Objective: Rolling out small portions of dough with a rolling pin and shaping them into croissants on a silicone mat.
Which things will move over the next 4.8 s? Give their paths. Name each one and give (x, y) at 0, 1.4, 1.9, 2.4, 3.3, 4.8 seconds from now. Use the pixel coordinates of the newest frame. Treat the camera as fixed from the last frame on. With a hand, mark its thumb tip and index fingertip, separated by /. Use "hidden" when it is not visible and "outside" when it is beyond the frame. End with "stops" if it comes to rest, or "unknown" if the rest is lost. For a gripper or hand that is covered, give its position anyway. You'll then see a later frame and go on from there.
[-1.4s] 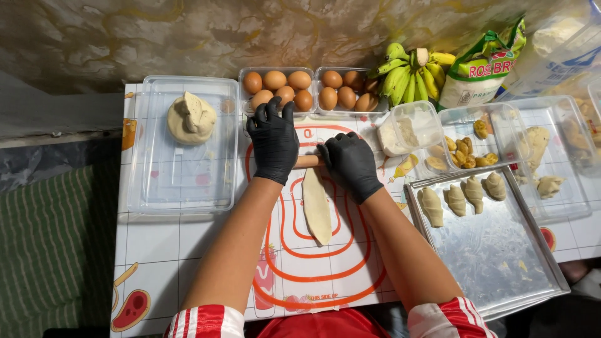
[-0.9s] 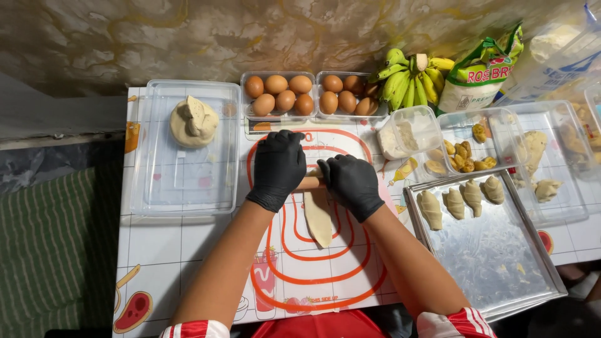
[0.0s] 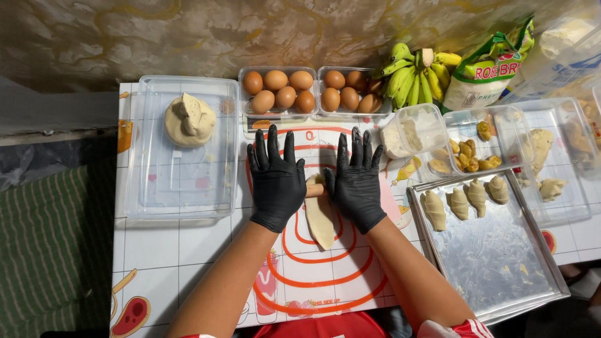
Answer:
wooden rolling pin: (316, 190) (322, 222) (323, 230) (321, 226) (326, 256) (322, 224)
left hand: (301, 160)/(289, 134) (310, 254)/(306, 204) (310, 272)/(307, 220) (309, 183)/(294, 153) (318, 239)/(304, 200) (323, 231)/(311, 192)
right hand: (326, 169)/(341, 137) (346, 254)/(340, 206) (351, 267)/(341, 224) (332, 185)/(338, 155) (342, 243)/(347, 210) (329, 219)/(336, 185)

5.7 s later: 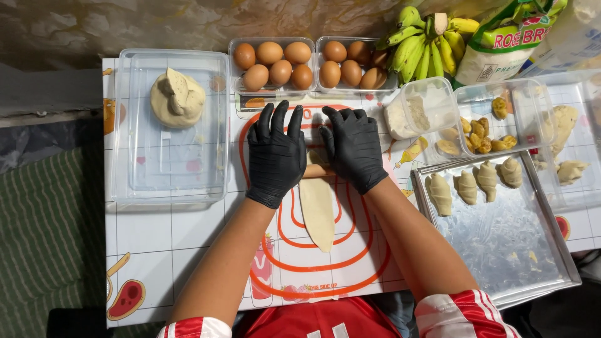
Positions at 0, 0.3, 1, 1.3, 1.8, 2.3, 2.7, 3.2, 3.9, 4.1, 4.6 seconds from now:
wooden rolling pin: (317, 170) (317, 164) (315, 158) (316, 156) (313, 147) (313, 137) (311, 134) (314, 135) (313, 164) (316, 162) (316, 171)
left hand: (299, 137)/(301, 108) (294, 127)/(295, 98) (292, 107)/(301, 92) (299, 127)/(306, 105) (311, 167)/(294, 123) (304, 163)/(300, 115) (331, 224)/(330, 185) (343, 236)/(327, 186) (311, 194)/(315, 171) (298, 135)/(306, 114) (296, 141)/(278, 110)
right hand: (321, 129)/(324, 109) (319, 123)/(325, 107) (333, 130)/(324, 105) (329, 132)/(322, 103) (323, 114)/(314, 96) (317, 120)/(319, 103) (317, 110)/(321, 98) (317, 132)/(323, 125) (316, 158)/(326, 153) (316, 129)/(325, 132) (320, 137)/(321, 111)

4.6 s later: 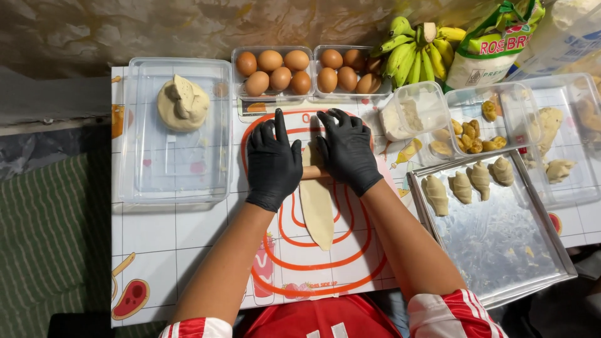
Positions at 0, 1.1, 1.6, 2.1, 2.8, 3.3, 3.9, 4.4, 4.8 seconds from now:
wooden rolling pin: (316, 172) (320, 210) (320, 222) (317, 223) (321, 260) (321, 243) (318, 214) (314, 178) (316, 211)
left hand: (296, 143)/(279, 113) (314, 249)/(306, 198) (310, 265)/(307, 221) (302, 182)/(287, 153) (318, 267)/(303, 219) (303, 250)/(308, 238) (321, 224)/(306, 178) (311, 140)/(296, 106) (330, 223)/(297, 173)
right hand: (319, 139)/(319, 114) (334, 211)/(337, 180) (343, 243)/(340, 206) (329, 189)/(333, 157) (333, 262)/(339, 226) (347, 243)/(337, 233) (321, 208)/(335, 172) (318, 134)/(333, 99) (320, 207)/(337, 167)

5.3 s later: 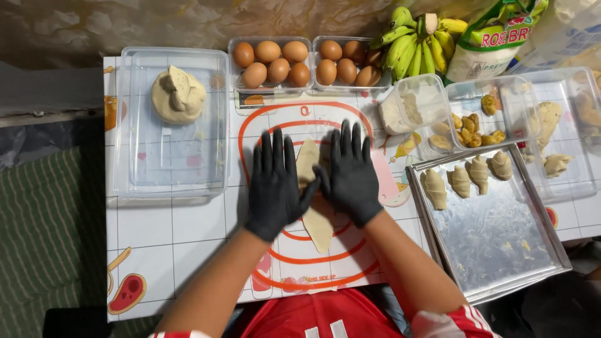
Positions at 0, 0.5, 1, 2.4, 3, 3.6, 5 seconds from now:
wooden rolling pin: (314, 188) (320, 227) (314, 181) (310, 155) (308, 146) (310, 149) (304, 119)
long flat piece of dough: (316, 200) (316, 196) (316, 198) (314, 191) stops
left hand: (320, 182)/(289, 140) (330, 272)/(303, 218) (320, 173)/(282, 131) (317, 122)/(277, 82) (310, 110)/(267, 70) (312, 130)/(276, 89) (296, 54)/(285, 39)
right hand: (314, 170)/(334, 133) (324, 253)/(335, 208) (316, 163)/(333, 124) (311, 116)/(327, 74) (310, 96)/(329, 57) (316, 110)/(334, 71) (312, 61)/(311, 41)

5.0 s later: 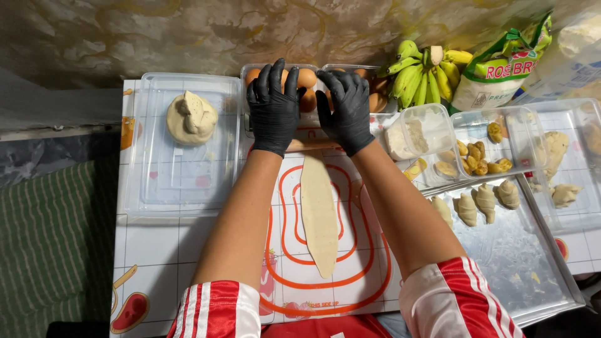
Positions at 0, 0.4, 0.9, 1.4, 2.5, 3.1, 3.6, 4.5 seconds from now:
wooden rolling pin: (311, 144) (317, 140) (331, 134) (340, 139) stops
pink plastic dough scraper: (376, 217) (376, 217) (376, 217) (376, 217) (323, 187) (273, 164) (246, 163) (247, 200)
left hand: (305, 84)/(295, 70) (308, 82)/(297, 65) (337, 199)/(320, 167) (318, 182)/(313, 153) (298, 170)/(307, 146) (292, 168)/(301, 150) stops
right hand: (320, 91)/(320, 73) (325, 144)/(320, 135) (342, 142)/(341, 134) (366, 181)/(376, 158) (358, 179)/(371, 165) (321, 170)/(331, 152) (308, 177)/(318, 157) (318, 217)/(319, 178)

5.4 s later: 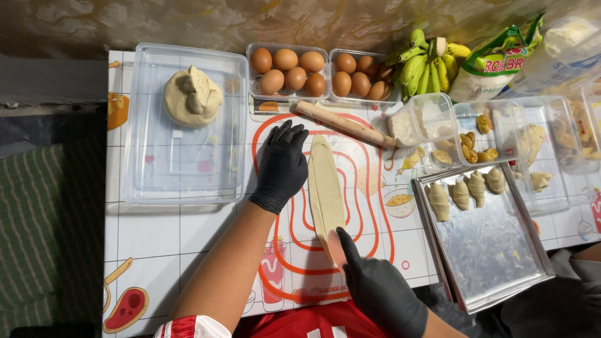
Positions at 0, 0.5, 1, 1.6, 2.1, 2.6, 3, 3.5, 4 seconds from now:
pink plastic dough scraper: (337, 252) (379, 191) (376, 189) (373, 189) (366, 180) (369, 164) stops
thin dough trimming: (315, 205) (315, 205) (315, 205) (315, 205) (315, 205) (315, 205) (365, 290) (307, 181) (308, 173)
left hand: (293, 153)/(306, 131) (302, 165)/(307, 148) (306, 173)/(304, 166) (304, 170)/(304, 167) (304, 170)/(306, 157) (328, 199)/(338, 179) (360, 288)/(364, 273) (307, 191)/(314, 166) (296, 174)/(310, 169)
right hand: (354, 273)/(341, 232) (389, 192)/(401, 173) (383, 193)/(397, 174) (380, 193)/(395, 175) (373, 185)/(387, 165) (377, 167)/(391, 146) stops

